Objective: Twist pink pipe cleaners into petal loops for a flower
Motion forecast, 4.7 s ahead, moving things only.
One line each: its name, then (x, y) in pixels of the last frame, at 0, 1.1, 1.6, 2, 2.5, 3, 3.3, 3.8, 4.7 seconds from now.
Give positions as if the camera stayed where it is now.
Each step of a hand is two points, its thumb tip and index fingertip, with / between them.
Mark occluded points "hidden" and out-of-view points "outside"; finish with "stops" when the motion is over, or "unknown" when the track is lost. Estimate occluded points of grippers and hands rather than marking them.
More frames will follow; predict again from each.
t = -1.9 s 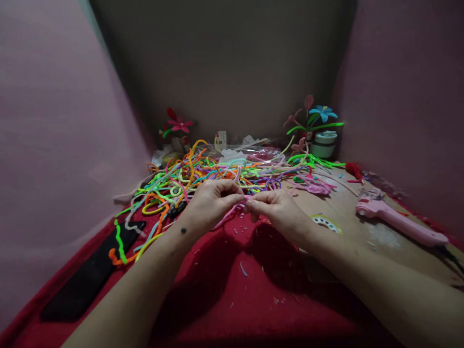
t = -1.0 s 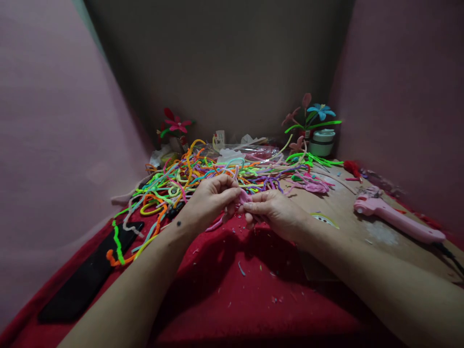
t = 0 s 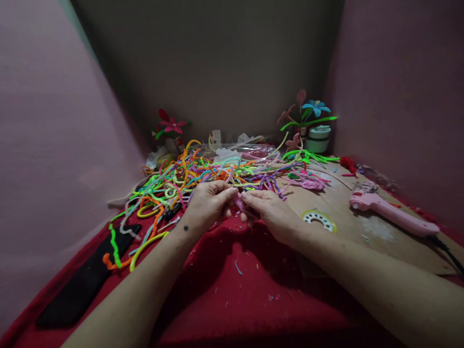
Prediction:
pink pipe cleaner petal: (239, 201) (239, 198) (236, 198) (237, 201) (236, 203) (236, 203) (236, 202) (240, 200) (250, 185)
left hand: (240, 190)/(238, 199) (242, 189)/(239, 198) (238, 188)/(235, 191) (237, 193)/(234, 199) (233, 199)/(234, 198) (234, 199)/(230, 208) (235, 194)/(230, 203) (240, 193)/(235, 200) (244, 203)/(253, 201)
right hand: (239, 196)/(238, 212) (235, 204)/(235, 214) (237, 208)/(237, 215) (238, 213)/(238, 221) (239, 217)/(239, 223) (241, 218)/(240, 225) (238, 209)/(237, 218) (236, 206)/(237, 218) (251, 190)/(253, 192)

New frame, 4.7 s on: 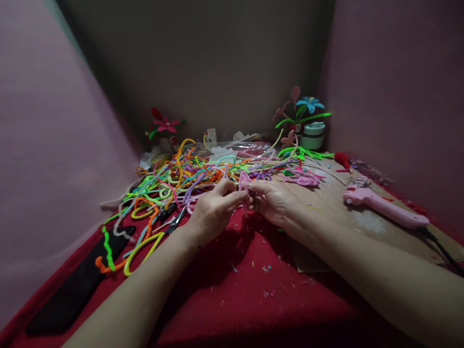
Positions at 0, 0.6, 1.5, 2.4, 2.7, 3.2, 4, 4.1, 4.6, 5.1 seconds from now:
pink pipe cleaner petal: (244, 183) (243, 183) (242, 183) (234, 193) (239, 193) (237, 192) (234, 192) (233, 191) (240, 194) (241, 196)
left hand: (238, 201)/(248, 199) (244, 210)/(255, 207) (246, 206)/(254, 206) (231, 203)/(236, 208) (232, 205)/(238, 204) (237, 203)/(235, 195) (237, 200)/(234, 185) (236, 201)/(232, 180) (245, 200)/(247, 201) (237, 201)/(240, 196)
right hand: (245, 188)/(247, 190) (245, 191)/(248, 191) (242, 192)/(245, 191) (234, 198)/(237, 209) (239, 204)/(237, 210) (240, 196)/(244, 198) (239, 200)/(242, 199) (238, 199)/(242, 198) (239, 204)/(242, 201) (238, 199)/(240, 199)

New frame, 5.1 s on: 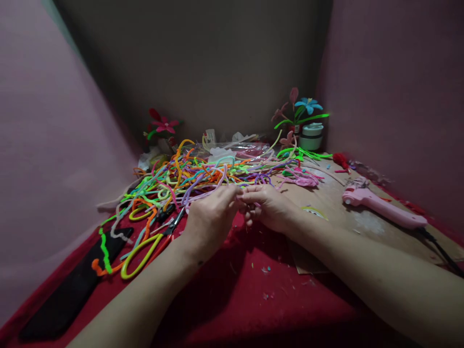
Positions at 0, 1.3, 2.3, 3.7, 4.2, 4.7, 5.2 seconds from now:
pink pipe cleaner petal: (240, 197) (235, 195) (232, 199) (235, 190) (238, 188) (234, 195) (228, 199)
left hand: (237, 203)/(239, 197) (229, 214)/(233, 211) (235, 233)/(231, 239) (237, 210)/(235, 214) (239, 198)/(238, 202) (235, 202)/(240, 205) (231, 203)/(232, 206)
right hand: (237, 200)/(240, 200) (236, 204)/(238, 206) (235, 205)/(242, 207) (235, 206)/(241, 201) (235, 202)/(243, 201) (232, 205)/(240, 206) (230, 196)/(229, 194)

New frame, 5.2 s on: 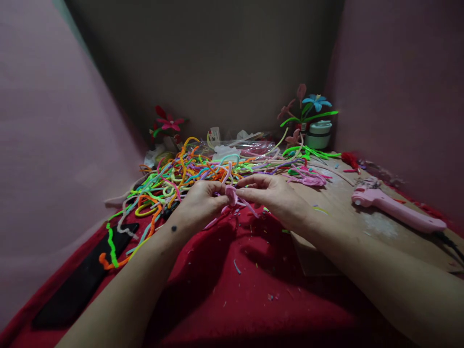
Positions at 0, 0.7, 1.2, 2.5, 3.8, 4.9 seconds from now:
pink pipe cleaner petal: (233, 196) (242, 195) (239, 197) (237, 184) (242, 186) (245, 189)
left hand: (235, 201)/(237, 204) (247, 207)/(246, 208) (243, 207)/(245, 209) (238, 194)/(233, 200) (242, 197)/(239, 207) (249, 202)/(245, 203)
right hand: (235, 194)/(234, 192) (243, 191)/(242, 199) (244, 191)/(243, 199) (243, 187)/(248, 191) (247, 182)/(251, 186) (247, 183)/(247, 185)

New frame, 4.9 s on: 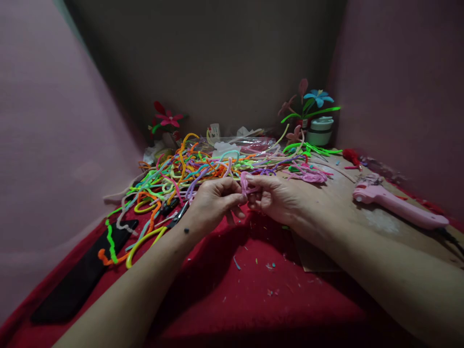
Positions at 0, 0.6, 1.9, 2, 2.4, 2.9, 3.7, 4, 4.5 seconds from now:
left hand: (249, 198)/(245, 199) (242, 202)/(238, 205) (249, 197)/(245, 202) (250, 199)/(246, 199) (246, 195)/(244, 194) (241, 192)/(243, 193) (238, 191)/(242, 198) (240, 194)/(242, 197) (242, 193)/(243, 198)
right hand: (247, 179)/(247, 181) (248, 182)/(248, 182) (242, 184)/(243, 189) (242, 186)/(244, 190) (244, 189)/(247, 192) (245, 189)/(244, 188) (243, 185)/(241, 195) (242, 187)/(238, 192) (246, 188)/(240, 190)

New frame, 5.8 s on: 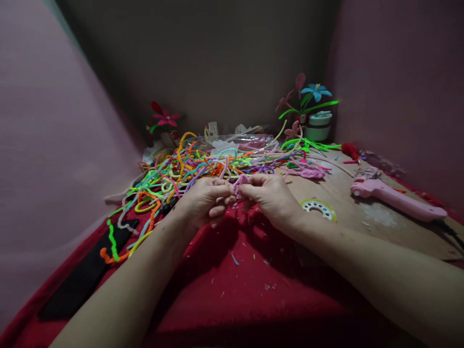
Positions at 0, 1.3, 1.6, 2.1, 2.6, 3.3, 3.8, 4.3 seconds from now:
pink pipe cleaner petal: (241, 184) (241, 183) (241, 183) (237, 188) (237, 198) (239, 181) (246, 175) (247, 173)
left hand: (239, 193)/(233, 196) (240, 195)/(237, 194) (238, 192)/(238, 191) (238, 186)/(235, 192) (240, 189)/(242, 193) (242, 188)/(239, 190) (246, 189)/(243, 201) (255, 193)/(252, 195)
right hand: (238, 187)/(240, 194) (234, 190)/(236, 194) (235, 190)/(236, 193) (230, 196)/(239, 204) (228, 203)/(239, 213) (234, 191)/(237, 197) (239, 177)/(244, 185) (241, 175)/(240, 180)

